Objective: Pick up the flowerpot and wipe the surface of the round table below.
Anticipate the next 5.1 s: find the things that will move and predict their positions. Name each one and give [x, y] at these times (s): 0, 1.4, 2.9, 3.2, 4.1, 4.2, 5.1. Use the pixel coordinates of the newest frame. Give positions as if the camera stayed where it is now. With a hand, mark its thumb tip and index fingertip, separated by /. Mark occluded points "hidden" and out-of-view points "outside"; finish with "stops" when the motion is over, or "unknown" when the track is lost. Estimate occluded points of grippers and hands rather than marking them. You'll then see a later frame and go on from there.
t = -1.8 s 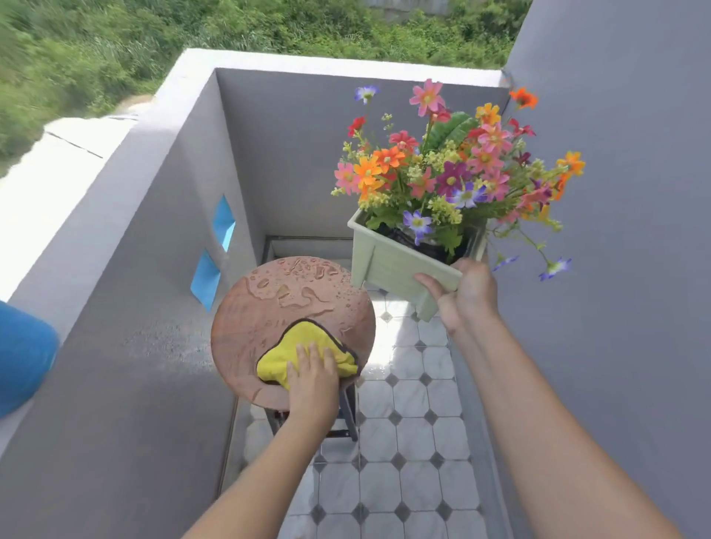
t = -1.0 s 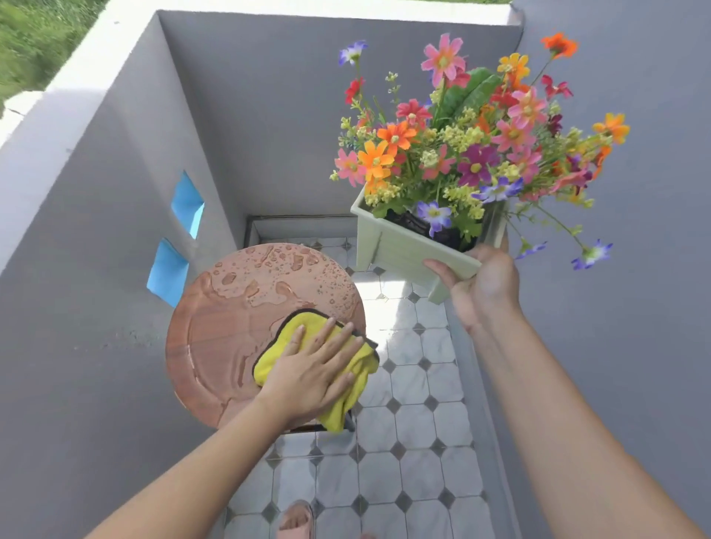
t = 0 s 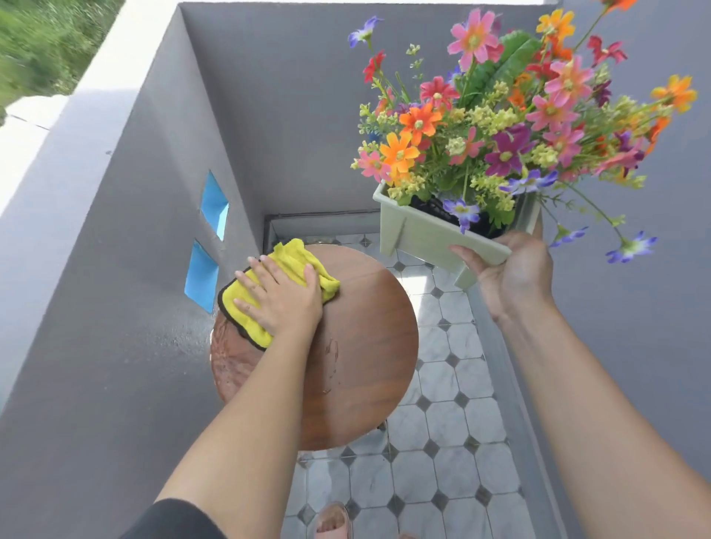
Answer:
pale green flowerpot with colorful flowers: [467, 202] [493, 203] [510, 194] [507, 186] [513, 185] [518, 184] [514, 190]
yellow cloth with black trim: [278, 291] [386, 408] [343, 313] [279, 359] [281, 315] [294, 262] [378, 285]
left hand: [306, 267]/[260, 260] [390, 442]/[403, 387] [364, 332]/[360, 315] [300, 375]/[302, 348] [301, 318]/[306, 301] [316, 266]/[315, 251] [396, 313]/[400, 295]
right hand: [488, 245]/[492, 222] [518, 252]/[525, 232] [514, 247]/[540, 231] [512, 237]/[538, 221] [514, 239]/[538, 225] [517, 238]/[540, 225] [515, 246]/[531, 225]

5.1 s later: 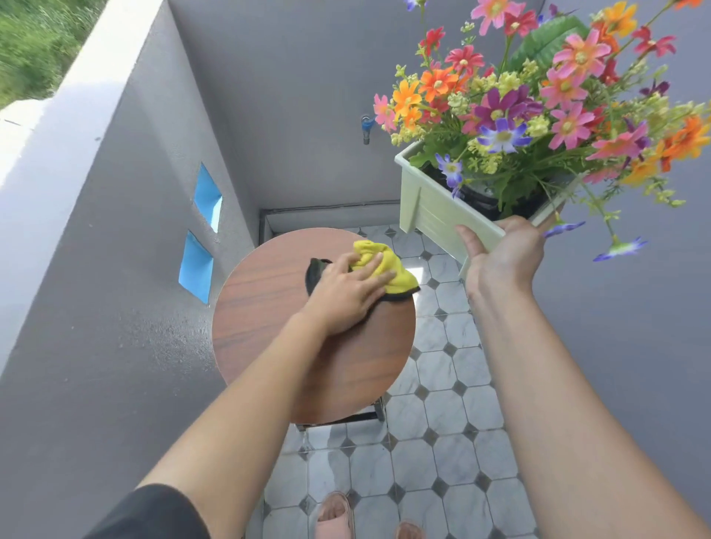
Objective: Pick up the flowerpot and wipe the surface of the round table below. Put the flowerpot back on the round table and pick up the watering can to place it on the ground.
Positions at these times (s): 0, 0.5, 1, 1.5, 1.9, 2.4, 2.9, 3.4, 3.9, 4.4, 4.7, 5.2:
pale green flowerpot with colorful flowers: [491, 176] [488, 175] [501, 169] [502, 182] [496, 194] [483, 184] [389, 207] [325, 294] [327, 297] [330, 295] [330, 293] [365, 283]
yellow cloth with black trim: [367, 272] [240, 317] [395, 295] [267, 346] [338, 249] [395, 416] [211, 284] [229, 377] [235, 377] [243, 381] [246, 387] [136, 533]
left hand: [384, 298]/[389, 282] [257, 323]/[265, 303] [408, 320]/[415, 303] [282, 355]/[294, 331] [357, 254]/[356, 237] [402, 433]/[421, 414] [213, 257]/[212, 249] [238, 338]/[238, 333] [243, 343]/[242, 337] [254, 347]/[254, 341] [258, 357]/[259, 347] [129, 512]/[115, 501]
right hand: [493, 229]/[509, 209] [491, 231]/[501, 213] [506, 225]/[517, 207] [507, 246]/[516, 231] [501, 256]/[512, 242] [493, 247]/[504, 231] [416, 257]/[415, 232] [368, 321]/[375, 277] [373, 312]/[379, 282] [358, 338]/[383, 317] [363, 346]/[390, 316] [260, 463]/[260, 436]

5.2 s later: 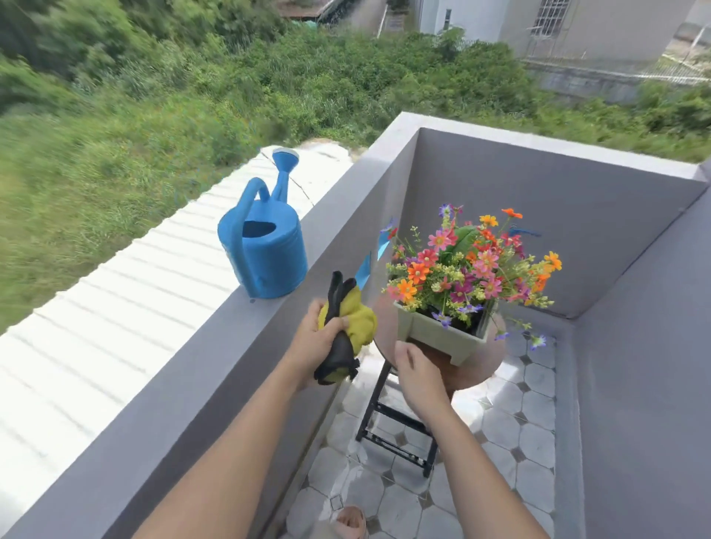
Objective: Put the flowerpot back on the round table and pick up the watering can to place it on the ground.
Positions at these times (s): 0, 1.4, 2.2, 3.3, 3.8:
yellow cloth with black trim: [344, 328] [265, 236] [302, 149] [593, 434] [500, 462]
blue watering can: [265, 247] [265, 247] [319, 151] [599, 438] [501, 459]
left hand: [348, 317]/[344, 311] [247, 208]/[237, 205] [316, 110]/[299, 122] [600, 413]/[589, 417] [506, 448]/[500, 450]
right hand: [395, 336]/[389, 338] [276, 178]/[283, 175] [356, 128]/[357, 120] [630, 433]/[630, 418] [521, 461]/[524, 452]

